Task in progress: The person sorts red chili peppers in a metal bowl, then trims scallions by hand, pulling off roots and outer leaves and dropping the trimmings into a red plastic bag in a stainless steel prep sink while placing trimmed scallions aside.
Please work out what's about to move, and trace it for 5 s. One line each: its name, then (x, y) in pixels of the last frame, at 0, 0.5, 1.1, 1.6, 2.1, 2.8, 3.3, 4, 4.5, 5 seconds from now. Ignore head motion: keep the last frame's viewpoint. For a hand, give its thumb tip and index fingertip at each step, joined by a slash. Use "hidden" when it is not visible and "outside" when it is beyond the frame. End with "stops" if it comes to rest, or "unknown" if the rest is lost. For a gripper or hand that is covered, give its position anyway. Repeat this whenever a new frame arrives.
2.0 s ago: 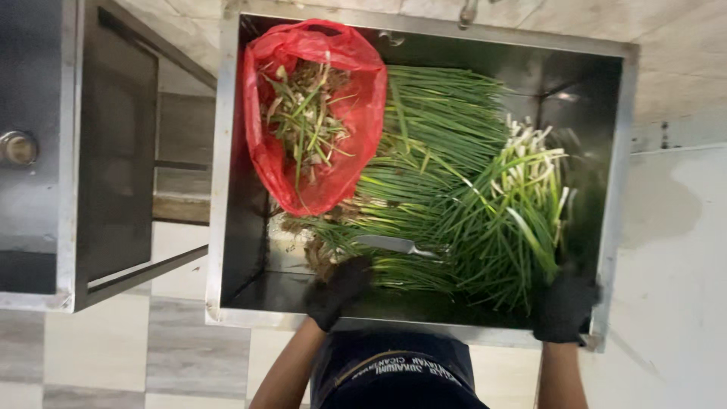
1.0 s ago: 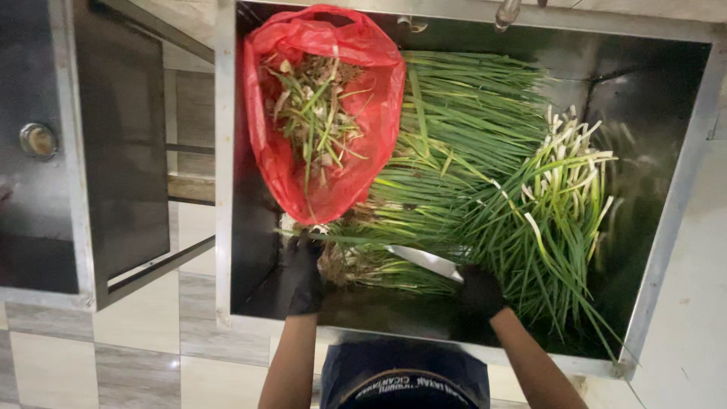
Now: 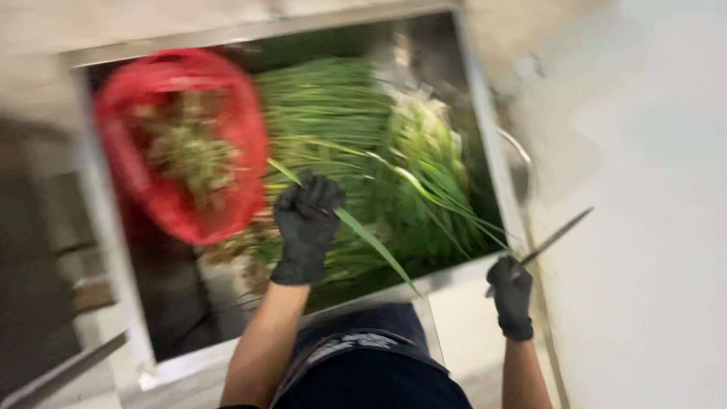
steel kitchen knife: (538, 251) (566, 312) (402, 238) (417, 248) (353, 227) (228, 246) (266, 234) (342, 197) (325, 224) (310, 250)
single long scallion leaf: (350, 222) (361, 172) hidden hidden hidden hidden hidden hidden hidden hidden
bunch of scallions: (324, 250) (324, 250) (310, 255) (314, 259) (236, 272) (279, 243) (297, 240) (270, 284) (242, 318) (253, 344)
left hand: (291, 183)/(301, 188) (360, 151)/(369, 156) (269, 273)/(264, 267) (279, 286)/(276, 280) (178, 292)/(152, 279) (265, 212)/(251, 197) (302, 216)/(304, 212) (272, 227)/(269, 223) (227, 274)/(225, 283) (234, 298)/(234, 306)
right hand: (499, 258)/(493, 275) (521, 312)/(516, 328) (418, 267)/(428, 269) (431, 283)/(440, 280) (377, 260)/(386, 244) (277, 252)/(273, 229) (308, 237)/(321, 230) (351, 213)/(360, 208) (304, 220)/(314, 203) (281, 171)/(284, 165)

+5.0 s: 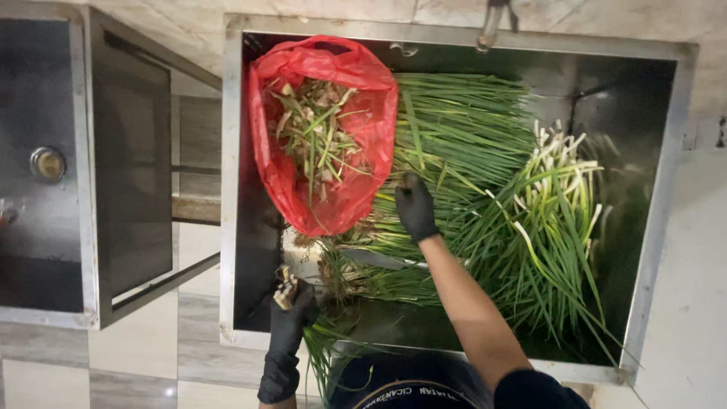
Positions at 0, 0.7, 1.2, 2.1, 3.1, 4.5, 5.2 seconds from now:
bunch of scallions: (311, 329) (347, 292) (324, 301) (306, 293) (360, 248) (310, 219) (282, 228)
left hand: (312, 290)/(309, 297) (357, 245)/(367, 243) (351, 248)/(355, 249) (285, 228)/(291, 229) (346, 190)/(362, 159) (301, 138)/(305, 133) (266, 152)/(272, 146)
right hand: (392, 179)/(397, 173) (374, 221)/(370, 213) (366, 229)/(366, 228) (371, 167)/(369, 181) (357, 216)/(351, 197) (327, 156)/(316, 139) (361, 83)/(342, 72)

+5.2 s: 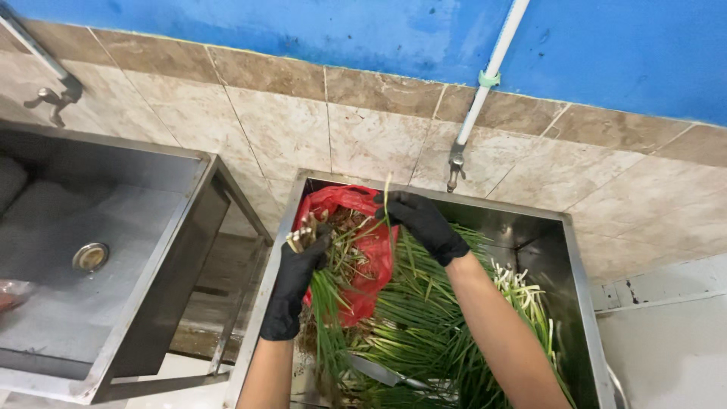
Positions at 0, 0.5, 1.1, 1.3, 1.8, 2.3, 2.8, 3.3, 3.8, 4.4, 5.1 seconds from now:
bunch of scallions: (323, 293) (349, 271) (347, 280) (342, 286) (324, 305) (311, 313) (316, 298) (340, 338) (330, 353) (336, 357) (366, 339)
left hand: (327, 239)/(329, 237) (350, 222)/(350, 211) (349, 232)/(350, 234) (351, 236)/(352, 238) (344, 247)/(343, 243) (282, 256)/(292, 248) (299, 243)/(297, 242) (363, 279)/(363, 271) (352, 297)/(353, 292) (354, 300)/(358, 296) (385, 298)/(384, 284)
right hand: (390, 205)/(377, 202) (370, 221)/(362, 203) (362, 233)/(358, 223) (366, 232)/(362, 227) (381, 207)/(379, 206) (336, 255)/(327, 249) (368, 259)/(358, 272) (367, 270)/(367, 262) (399, 232)/(394, 240) (396, 283)/(389, 271) (401, 287)/(396, 282)

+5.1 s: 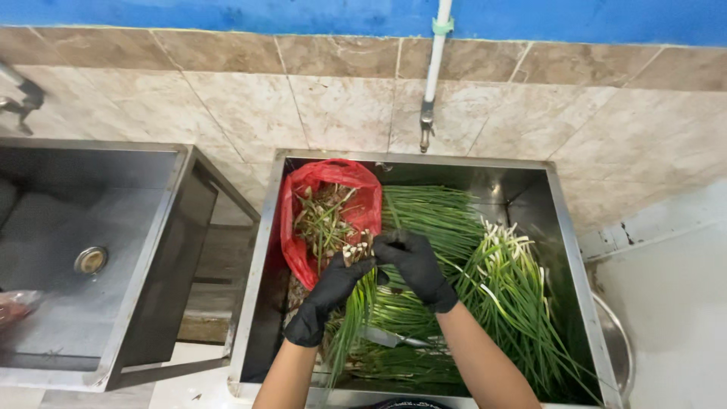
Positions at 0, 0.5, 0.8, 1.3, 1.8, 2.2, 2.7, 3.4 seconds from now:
bunch of scallions: (357, 302) (335, 309) (267, 293) (336, 298) (319, 297) (310, 322) stops
left hand: (370, 262)/(369, 249) (340, 269)/(347, 259) (289, 253)/(291, 241) (363, 250)/(360, 241) (336, 230)/(338, 230) (320, 279)/(326, 274) (318, 270)/(321, 266) (323, 280)/(320, 274)
right hand: (381, 248)/(376, 244) (399, 240)/(393, 234) (413, 214)/(409, 214) (363, 219)/(360, 214) (368, 265)/(363, 267) (379, 167)/(371, 174) (323, 261)/(323, 268) (331, 240)/(329, 231)

